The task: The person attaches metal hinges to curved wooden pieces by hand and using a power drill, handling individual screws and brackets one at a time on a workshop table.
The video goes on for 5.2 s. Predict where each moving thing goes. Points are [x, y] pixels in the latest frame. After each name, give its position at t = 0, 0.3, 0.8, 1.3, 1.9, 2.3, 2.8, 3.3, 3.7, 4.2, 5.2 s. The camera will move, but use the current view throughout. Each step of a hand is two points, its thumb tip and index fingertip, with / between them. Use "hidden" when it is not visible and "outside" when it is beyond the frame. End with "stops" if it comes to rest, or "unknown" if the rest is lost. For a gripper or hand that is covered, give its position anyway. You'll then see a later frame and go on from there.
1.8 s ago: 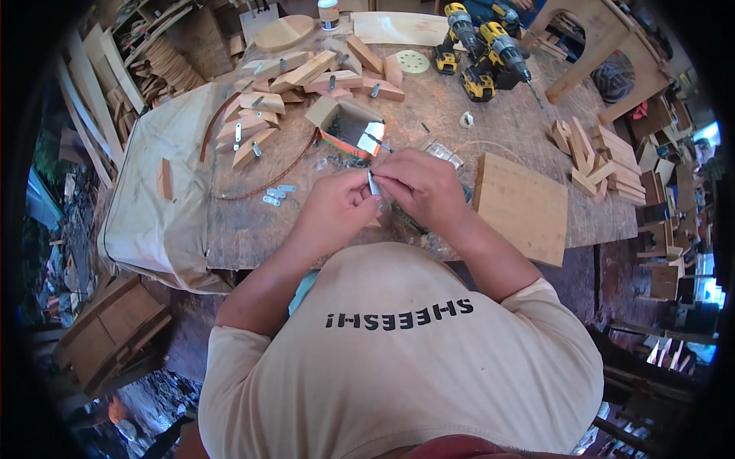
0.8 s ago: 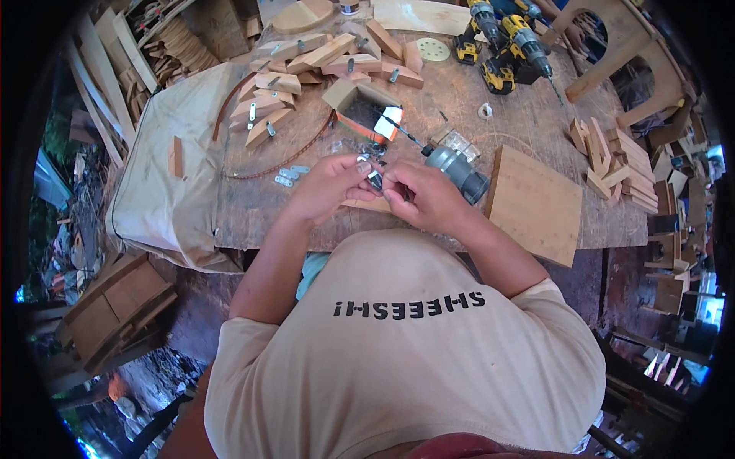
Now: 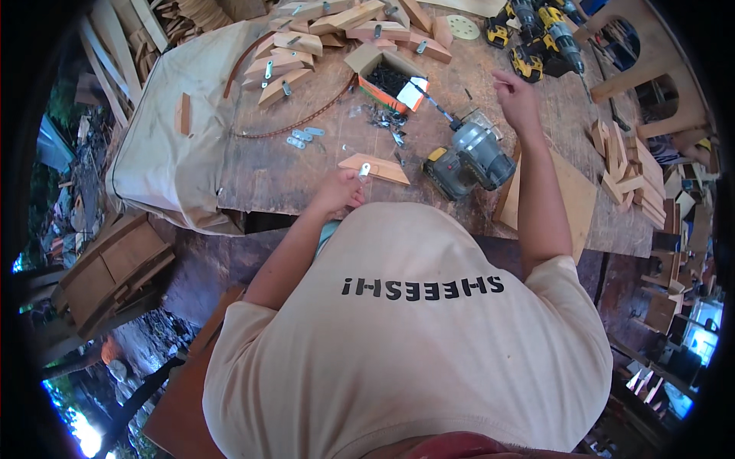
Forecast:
left hand: [366, 176]/[364, 184] [370, 178]/[376, 185] [374, 181]/[379, 187] [374, 181]/[380, 185] [372, 182]/[378, 187] [371, 183]/[377, 187] [365, 170]/[370, 176] [364, 176]/[363, 190] stops
right hand: [496, 82]/[496, 71] [475, 100]/[476, 89] [554, 121]/[544, 125] [392, 180]/[388, 158] [392, 179]/[388, 160] [392, 179]/[387, 160] [383, 187]/[385, 164] [376, 184]/[375, 160] stops

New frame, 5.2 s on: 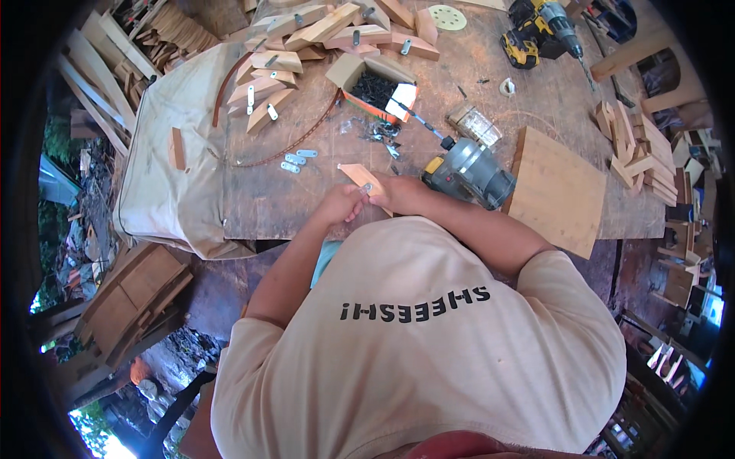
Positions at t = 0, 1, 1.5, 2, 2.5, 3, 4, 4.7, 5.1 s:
trapezoid wooden block: [366, 184] [362, 181] [340, 165] [356, 173] [372, 186] [366, 178] [353, 170] [363, 164] [371, 177]
left hand: [366, 186]/[364, 201] [363, 189]/[361, 191] [352, 183]/[355, 175] [339, 188]/[342, 183] [368, 195]/[376, 202] [370, 194]/[377, 204] [348, 185]/[352, 182] [357, 188]/[359, 184] [369, 183]/[374, 194]
right hand: [371, 200]/[373, 173] [361, 186]/[362, 159] [358, 179]/[350, 150] [368, 183]/[364, 154] [369, 171]/[360, 165] [369, 184]/[365, 156] [375, 175]/[362, 149] [373, 176]/[366, 141] [375, 169]/[365, 145]

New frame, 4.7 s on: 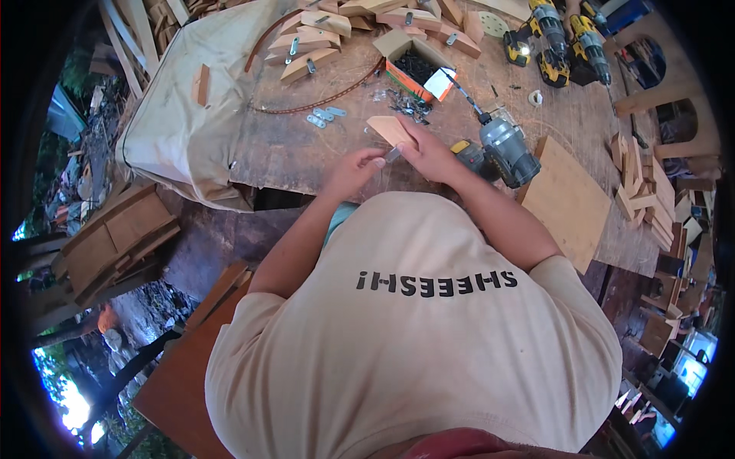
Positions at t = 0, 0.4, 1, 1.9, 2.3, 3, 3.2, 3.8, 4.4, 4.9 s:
trapezoid wooden block: [392, 132] [399, 143] [389, 144] [388, 154] [392, 153] [382, 157] [385, 154] [384, 153] [382, 146] [394, 154]
left hand: [379, 156]/[381, 153] [397, 147]/[399, 160] [392, 163]/[388, 158] [392, 165]/[392, 154] [389, 156]/[389, 142] [381, 158]/[373, 143] [387, 152]/[381, 136] [383, 154]/[376, 142] [376, 146]/[353, 121] [380, 152]/[369, 125]
right hand: [399, 145]/[400, 111] [406, 135]/[399, 113] [401, 161]/[400, 123] [393, 163]/[393, 133] [395, 153]/[398, 129] [394, 165]/[395, 142] [400, 160]/[397, 139] [395, 181]/[393, 148] [396, 163]/[392, 138] [414, 176]/[410, 158]

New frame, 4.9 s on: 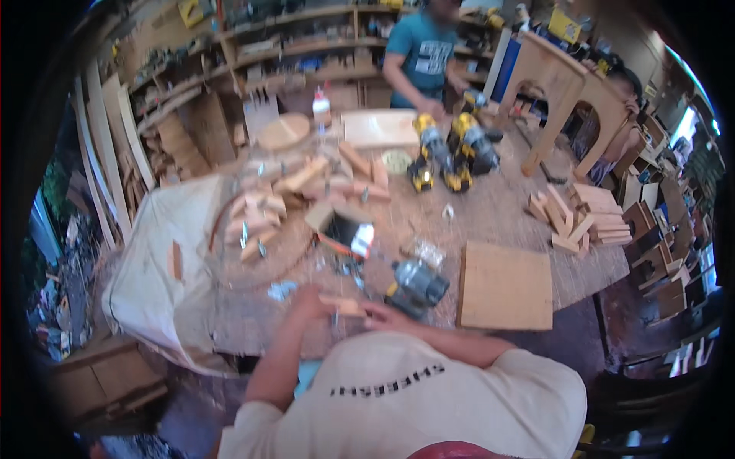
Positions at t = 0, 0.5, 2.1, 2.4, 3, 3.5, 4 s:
grey cordless impact driver: [417, 286] [420, 284] [415, 282] [423, 281] [415, 281] [398, 288] [366, 288]
small black screw: hidden hidden hidden hidden [348, 246] [343, 275] [339, 300]
left hand: [334, 307]/[320, 286] [348, 245]/[349, 221] [327, 373]/[323, 367] [323, 327]/[328, 316] [343, 243]/[346, 239] [324, 257]/[327, 256] [332, 301]/[337, 294]
right hand: [365, 320]/[359, 306] [434, 310]/[433, 305] [418, 292]/[413, 276] [419, 292]/[415, 276] [405, 295]/[401, 281] [400, 305]/[387, 285] [383, 300]/[375, 287]

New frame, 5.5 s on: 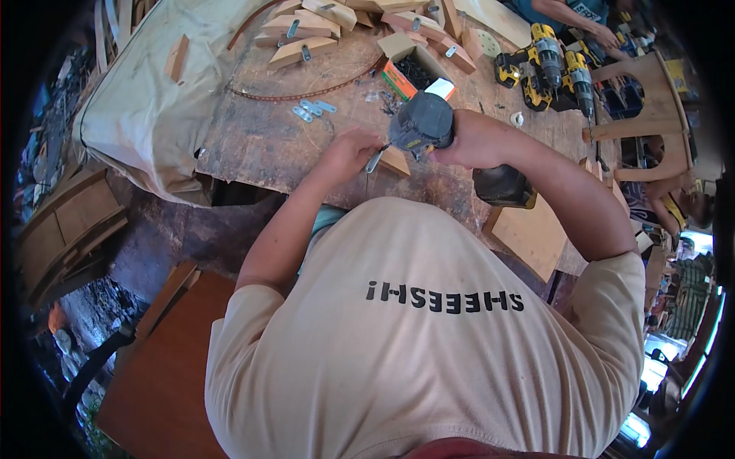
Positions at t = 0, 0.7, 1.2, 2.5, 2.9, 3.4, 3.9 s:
left hand: [367, 149]/[378, 143] [366, 149]/[378, 144] [362, 132]/[366, 126] [368, 132]/[365, 133] stops

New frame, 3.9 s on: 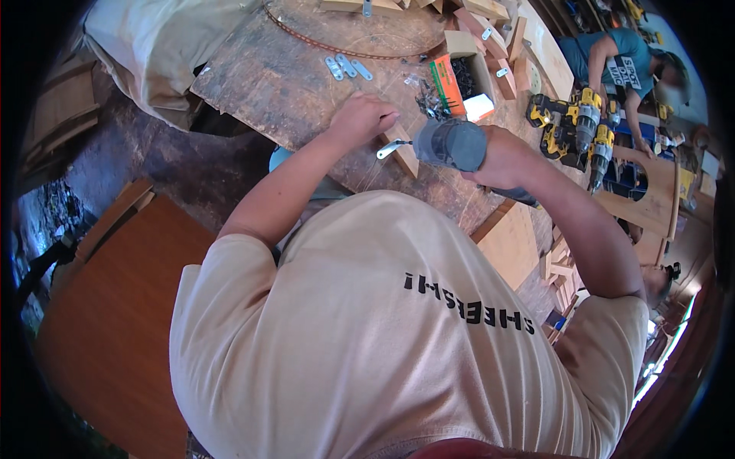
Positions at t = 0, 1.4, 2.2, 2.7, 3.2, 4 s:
trapezoid wooden block: [400, 146] [399, 148] [392, 150] [388, 147] [380, 148] outside
grey cordless impact driver: [456, 147] [451, 140] [437, 136] [483, 187] [479, 195] [445, 173]
left hand: [395, 116]/[388, 116] [395, 115]/[387, 116] [389, 111]/[387, 110] [386, 142]/[388, 121] [360, 151]/[382, 128] outside
right hand: [469, 170]/[465, 149] [464, 166]/[458, 144] [457, 170]/[457, 147] [472, 193]/[481, 177] [471, 199]/[478, 186] [452, 200]/[459, 182]

